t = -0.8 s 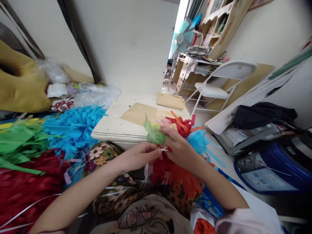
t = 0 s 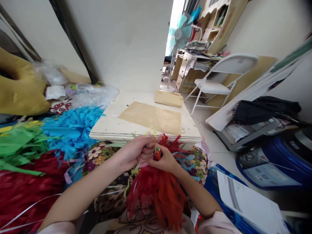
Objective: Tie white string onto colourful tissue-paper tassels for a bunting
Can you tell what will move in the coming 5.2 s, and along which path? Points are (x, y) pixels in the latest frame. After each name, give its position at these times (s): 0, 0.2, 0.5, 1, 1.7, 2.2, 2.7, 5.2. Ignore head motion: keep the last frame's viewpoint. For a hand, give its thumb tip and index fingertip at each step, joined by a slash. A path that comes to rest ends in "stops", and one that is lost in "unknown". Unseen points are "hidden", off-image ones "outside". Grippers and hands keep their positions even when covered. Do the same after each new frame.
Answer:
multicoloured tissue-paper tassel bunch: (158, 181) (155, 181) (159, 173) (153, 185) (151, 179) (158, 183) (160, 183) (157, 200)
white string: (155, 146) (155, 146) (154, 144) (98, 195) (153, 141) (122, 121) (98, 124) (154, 147)
left hand: (156, 138)/(146, 146) (157, 139)/(147, 146) (152, 137)/(140, 147) (162, 144)/(148, 154) (152, 135)/(139, 145) (102, 104)/(91, 110) (27, 85)/(10, 79) (150, 171)/(157, 167)
right hand: (149, 160)/(150, 155) (148, 157)/(152, 159) (151, 154)/(150, 150) (146, 154)/(147, 155) (147, 152)/(152, 155) (151, 152)/(157, 157) (158, 164)/(156, 164) (154, 153)/(152, 162)

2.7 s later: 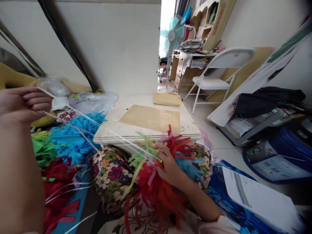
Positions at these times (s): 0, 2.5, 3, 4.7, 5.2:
multicoloured tissue-paper tassel bunch: (161, 181) (159, 197) (155, 198) hidden hidden
white string: (100, 129) (154, 147) (147, 159) hidden hidden
left hand: (35, 98)/(20, 95) (152, 170)/(158, 166) (136, 149)/(137, 146) (165, 167)/(170, 161) (159, 173)/(172, 161)
right hand: (158, 163)/(156, 163) (154, 152)/(154, 161) (160, 152)/(157, 164) unknown

